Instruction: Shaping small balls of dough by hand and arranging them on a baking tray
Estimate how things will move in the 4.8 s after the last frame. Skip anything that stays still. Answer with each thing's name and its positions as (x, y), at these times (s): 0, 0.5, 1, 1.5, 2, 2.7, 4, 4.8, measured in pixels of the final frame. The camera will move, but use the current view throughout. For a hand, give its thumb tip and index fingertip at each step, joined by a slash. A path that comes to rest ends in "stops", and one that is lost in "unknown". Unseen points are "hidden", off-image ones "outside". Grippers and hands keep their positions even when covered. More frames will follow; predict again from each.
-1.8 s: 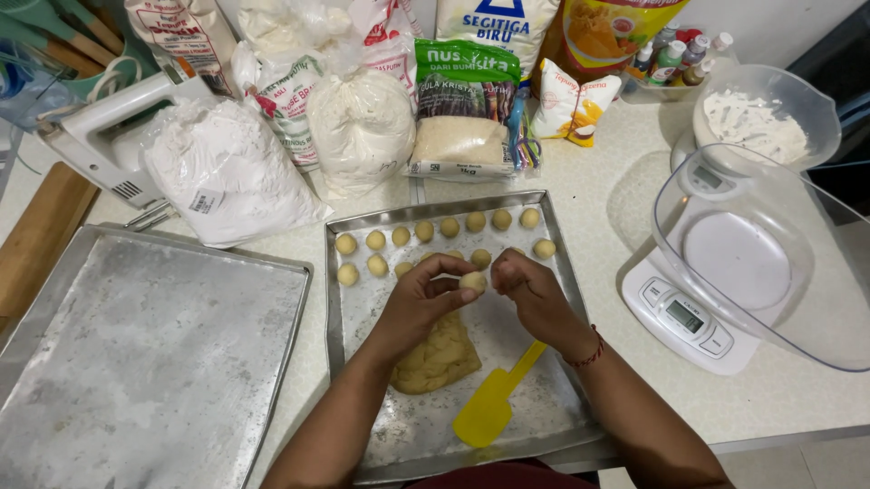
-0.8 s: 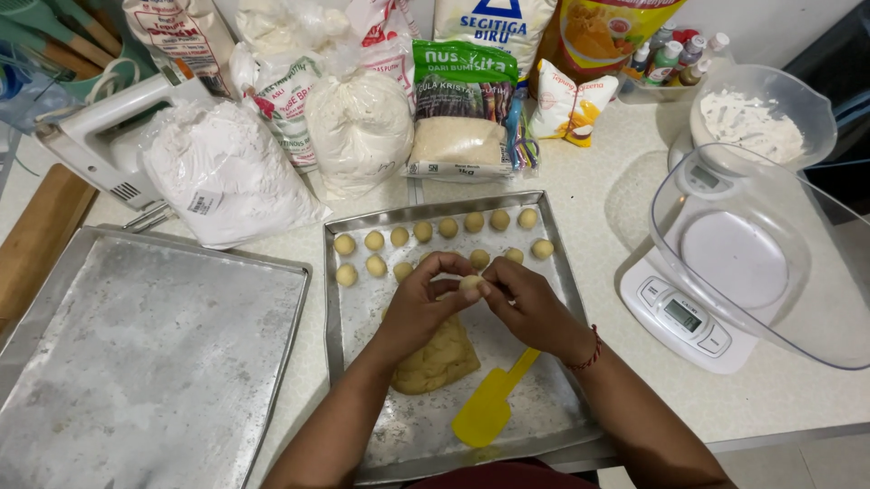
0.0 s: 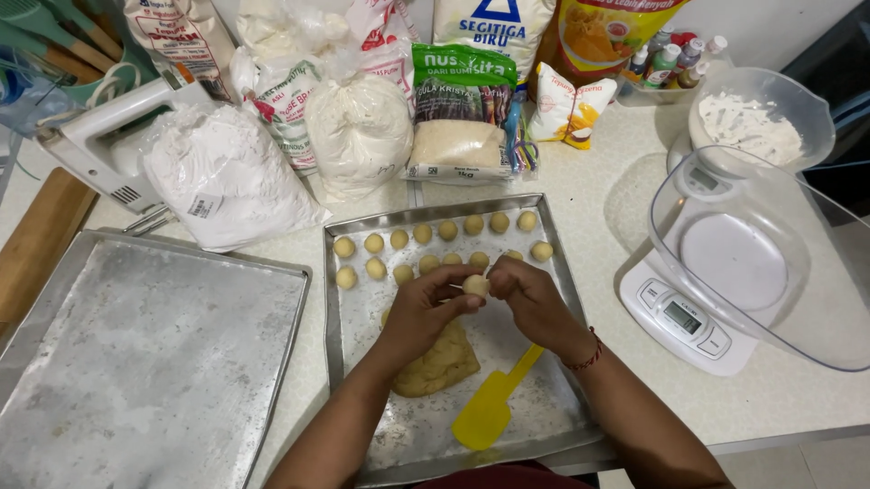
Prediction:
left hand: (480, 299)/(481, 270) (484, 306)/(483, 275) (476, 291)/(470, 261) (475, 290)/(471, 259) (479, 294)/(478, 278) (458, 279)/(492, 267) (402, 275)/(485, 257) (398, 264)/(483, 252)
right hand: (494, 269)/(495, 296) (480, 279)/(491, 297) (493, 274)/(481, 268) (496, 278)/(477, 269) (469, 306)/(467, 273) (473, 309)/(470, 286) (450, 361)/(428, 266) (433, 350)/(418, 296)

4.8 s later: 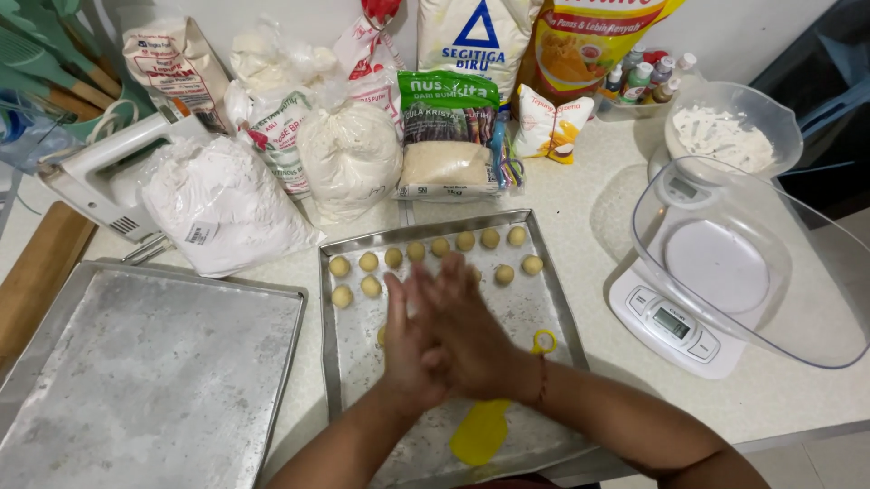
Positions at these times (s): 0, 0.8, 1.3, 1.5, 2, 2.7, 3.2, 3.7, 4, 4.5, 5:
small round dough ball: hidden hidden hidden hidden (436, 329) (433, 342) (451, 335) (537, 293) stops
left hand: (389, 277)/(471, 262) (368, 268)/(458, 258) (397, 292)/(462, 268) (399, 284)/(464, 262) (352, 275)/(443, 263) (388, 273)/(474, 266) (395, 277)/(465, 264) (438, 324)/(437, 302) (422, 313)/(437, 305) (447, 387)/(425, 287) (448, 369)/(439, 311)
right hand: (422, 356)/(409, 306) (416, 388)/(392, 304) (422, 348)/(399, 275) (416, 420)/(382, 336) (416, 358)/(395, 291) (444, 352)/(422, 336) (457, 347)/(444, 321) (540, 303)/(531, 281) (538, 302)/(529, 290) (463, 364)/(446, 322) (443, 358)/(419, 325)

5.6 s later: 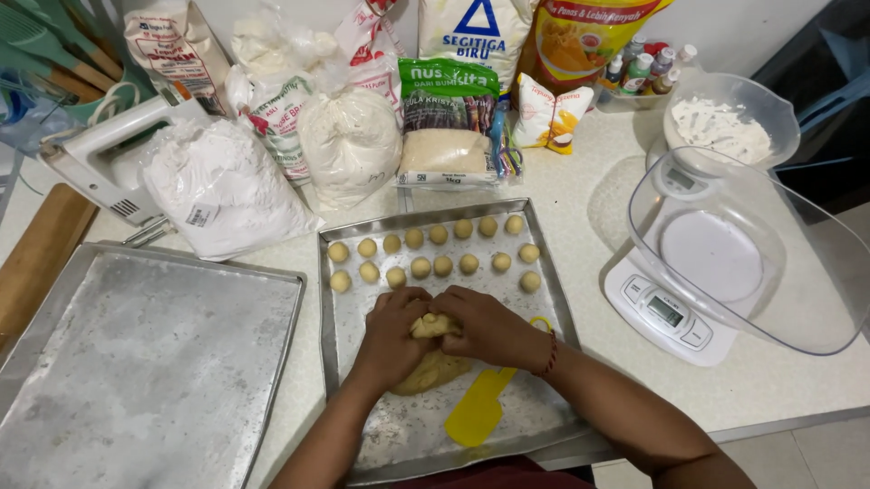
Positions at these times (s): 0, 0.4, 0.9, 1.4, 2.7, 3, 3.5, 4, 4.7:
small piece of dough: hidden (437, 334) (451, 320) (456, 330) (689, 232) (684, 262) (694, 269) stops
left hand: (437, 337)/(439, 320) (414, 336)/(440, 318) (430, 339)/(443, 310) (473, 348)/(467, 287) (463, 330)/(453, 322) (461, 328)/(452, 321) (435, 341)/(431, 319) (436, 335)/(429, 317) (442, 330)/(435, 318)
right hand: (445, 337)/(430, 313) (445, 342)/(433, 337) (459, 331)/(442, 314) (455, 333)/(442, 323) (684, 249)/(694, 226) (701, 263)/(703, 260) (539, 286)/(535, 273) (447, 328)/(439, 315) (450, 323)/(445, 321)

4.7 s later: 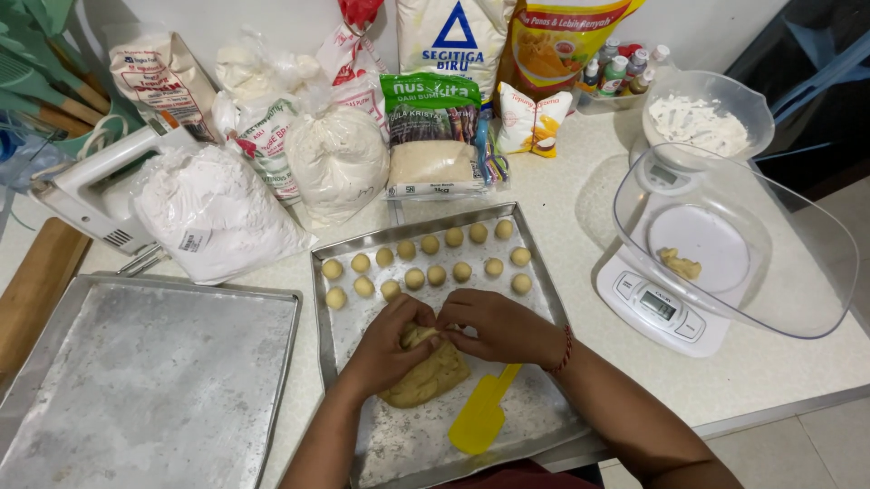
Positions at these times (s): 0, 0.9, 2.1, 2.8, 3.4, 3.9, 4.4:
small piece of dough: (680, 264) hidden (662, 225) (704, 269) (704, 269) (704, 269) (691, 267)
left hand: (439, 340)/(431, 328) (433, 342)/(430, 327) (431, 342)/(429, 340) (447, 347)/(436, 347) (454, 355)/(447, 341) (455, 345)/(452, 325) (465, 349)/(458, 317)
right hand: (446, 332)/(441, 331) (673, 250)/(681, 262) (646, 228)/(674, 226) (614, 238)/(612, 229) (412, 383)/(387, 328) (427, 366)/(409, 305) (684, 262)/(700, 244)

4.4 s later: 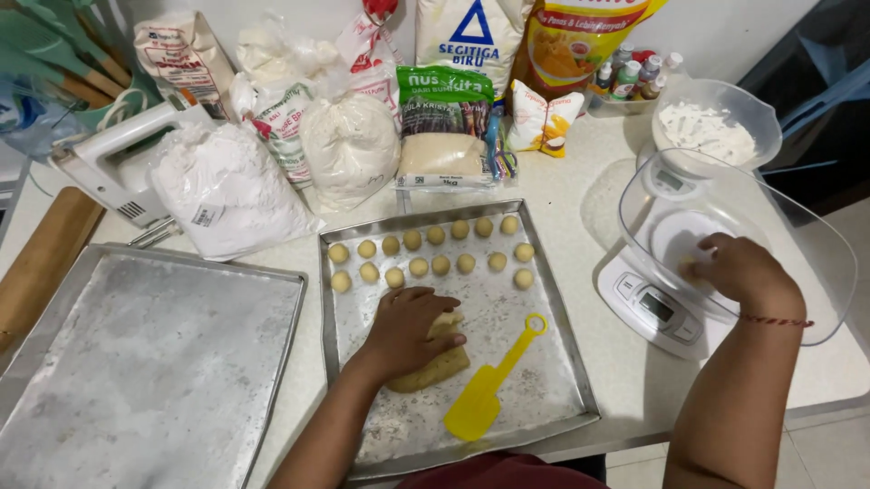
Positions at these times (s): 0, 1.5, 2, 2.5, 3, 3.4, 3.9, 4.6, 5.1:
small piece of dough: (689, 272) (465, 295) (449, 298) (438, 294) (434, 292) (435, 306) (442, 298) (444, 306) (435, 309)
left hand: (463, 339)/(458, 308) (451, 302)/(455, 291) (460, 311)/(461, 287) (437, 296)/(445, 289) (437, 296)/(454, 291) (427, 289)/(450, 307) (449, 302)/(457, 318) (443, 303)/(457, 294) (429, 294)/(459, 299)
right hand: (683, 267)/(699, 251) (464, 314)/(460, 281) (462, 318)/(454, 286) (451, 306)/(448, 291) (446, 310)/(443, 288) (447, 317)/(437, 307) (441, 322)/(444, 288) (453, 311)/(460, 315) (451, 316)/(437, 312)

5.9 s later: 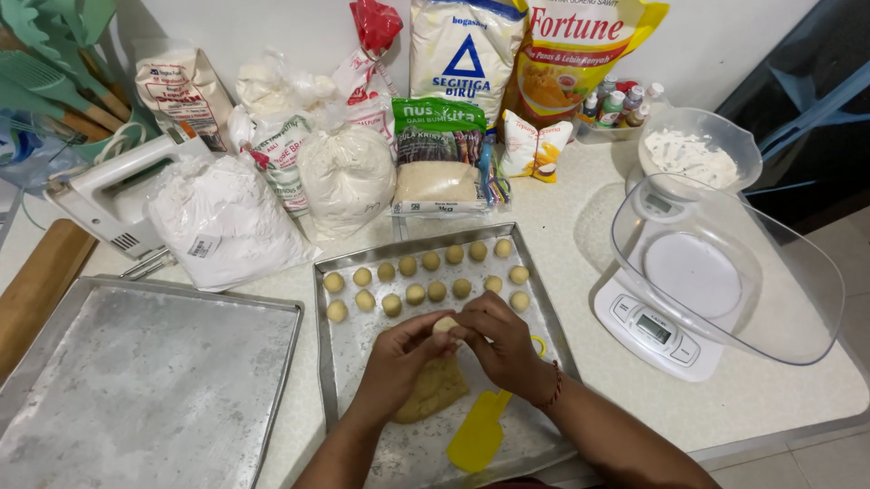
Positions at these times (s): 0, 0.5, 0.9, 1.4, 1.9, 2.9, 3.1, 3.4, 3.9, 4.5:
small piece of dough: (446, 329) (439, 338) (431, 350) (446, 326) (444, 335) (435, 331) (434, 335) (431, 341) (442, 330) (442, 346)
left hand: (446, 334)/(453, 311) (435, 324)/(454, 315) (449, 346)/(426, 286) (439, 329)/(455, 313) (438, 331)/(456, 323) (424, 321)/(450, 312) (432, 328)/(448, 313) (443, 340)/(427, 290) (442, 332)/(462, 327) (439, 331)/(417, 277)
right hand: (460, 329)/(454, 323) (447, 341)/(437, 339) (435, 372)/(432, 321) (456, 330)/(448, 304) (446, 346)/(449, 341) (448, 336)/(440, 330) (444, 339)/(437, 335) (433, 367)/(433, 318) (450, 335)/(439, 316) (440, 350)/(447, 333)

